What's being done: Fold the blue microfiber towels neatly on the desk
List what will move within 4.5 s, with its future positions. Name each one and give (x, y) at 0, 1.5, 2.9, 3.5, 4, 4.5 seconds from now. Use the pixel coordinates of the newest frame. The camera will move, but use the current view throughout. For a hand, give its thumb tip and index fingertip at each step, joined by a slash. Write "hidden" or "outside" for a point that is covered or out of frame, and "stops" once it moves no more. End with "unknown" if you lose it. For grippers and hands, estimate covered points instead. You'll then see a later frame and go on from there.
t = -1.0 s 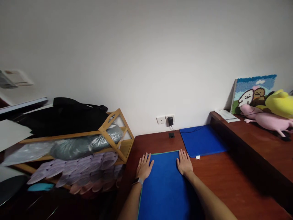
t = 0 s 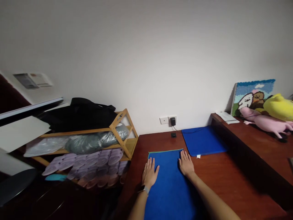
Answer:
left hand: (158, 166)/(154, 158) (163, 177)/(159, 167) (175, 190)/(172, 176) (160, 190)/(155, 178) (182, 199)/(180, 183) (151, 211)/(146, 195)
right hand: (180, 160)/(181, 152) (183, 178)/(184, 168) (186, 190)/(187, 177) (184, 187)/(185, 175) (186, 198)/(187, 184) (187, 200)/(187, 186)

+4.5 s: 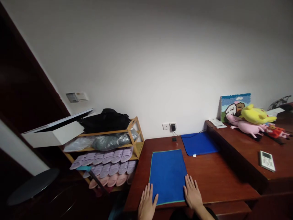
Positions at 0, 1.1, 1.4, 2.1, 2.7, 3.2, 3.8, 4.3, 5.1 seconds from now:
left hand: (156, 195)/(152, 184) (157, 198)/(153, 187) (157, 199)/(153, 188) (163, 192)/(160, 180) (164, 183)/(162, 174) (159, 186)/(158, 177) (161, 186)/(158, 177) (174, 174)/(171, 166) (160, 175)/(157, 167)
right hand: (184, 187)/(184, 177) (185, 193)/(184, 183) (185, 190)/(185, 180) (183, 182)/(184, 173) (183, 182)/(184, 173) (182, 176)/(183, 168) (181, 175)/(183, 168) (181, 176)/(183, 168) (179, 168)/(181, 161)

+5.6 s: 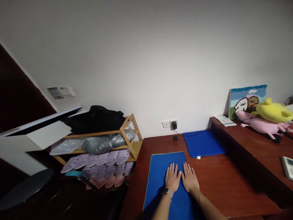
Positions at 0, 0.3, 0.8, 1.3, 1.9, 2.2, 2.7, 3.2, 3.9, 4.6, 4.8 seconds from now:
left hand: (179, 173)/(176, 164) (160, 172)/(156, 164) (159, 171)/(156, 164) (178, 165)/(177, 157) (159, 165)/(155, 158) (159, 165)/(155, 159) (177, 160)/(175, 153) (160, 158)/(157, 153) (178, 160)/(176, 154) (158, 166)/(154, 159) (157, 166)/(153, 160)
right hand: (182, 173)/(184, 164) (181, 173)/(184, 164) (180, 164)/(183, 157) unknown

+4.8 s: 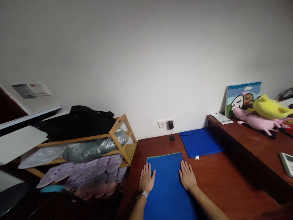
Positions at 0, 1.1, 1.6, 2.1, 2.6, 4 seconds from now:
blue towel with white tag: (201, 142) (201, 142) (201, 142) (201, 142) (201, 142) (204, 149)
left hand: (154, 170)/(149, 163) (158, 185)/(152, 175) (183, 189)/(179, 176) (151, 208)/(146, 194) (150, 209)/(145, 194) (138, 213)/(135, 197)
right hand: (179, 169)/(181, 161) (183, 179)/(183, 169) (185, 188)/(185, 176) (186, 192)/(186, 178) (186, 209)/(187, 192) (195, 170)/(195, 161)

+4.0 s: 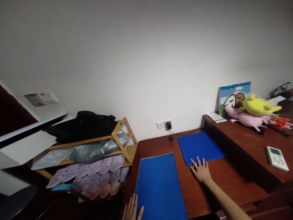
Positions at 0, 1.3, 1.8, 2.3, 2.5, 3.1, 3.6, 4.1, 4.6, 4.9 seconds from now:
blue towel with green trim: (159, 185) (157, 185) (157, 185) (161, 197) outside outside (220, 188) (209, 160) (212, 168) (211, 178)
blue towel with white tag: (200, 147) (207, 176) (207, 176) (207, 176) (207, 176) (207, 176) (207, 176) (207, 176) (207, 176) hidden
right hand: (191, 167)/(192, 159) (174, 154)/(175, 155) (171, 154)/(171, 151) (175, 140)/(176, 141) (190, 136)/(188, 136) outside (244, 142)/(242, 142) (245, 160)/(238, 159) (249, 170)/(244, 168) (252, 191)/(247, 190)

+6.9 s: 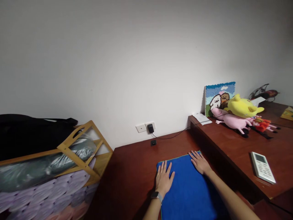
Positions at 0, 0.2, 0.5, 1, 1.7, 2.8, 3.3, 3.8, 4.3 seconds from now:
blue towel with green trim: (188, 185) (187, 184) (188, 186) (187, 188) (180, 194) (158, 204) stops
left hand: (173, 172)/(171, 162) (179, 178)/(177, 166) (189, 200)/(185, 183) outside/(170, 205) (173, 219)/(172, 199) (165, 219)/(163, 201) outside outside/(155, 209) (146, 213)/(141, 198)
right hand: (191, 160)/(188, 153) (190, 167)/(188, 157) (194, 168)/(193, 159) (210, 194)/(208, 180) (193, 203)/(192, 187) (181, 206)/(181, 190) (183, 208)/(183, 192) (185, 212)/(185, 194) (185, 212)/(185, 195)

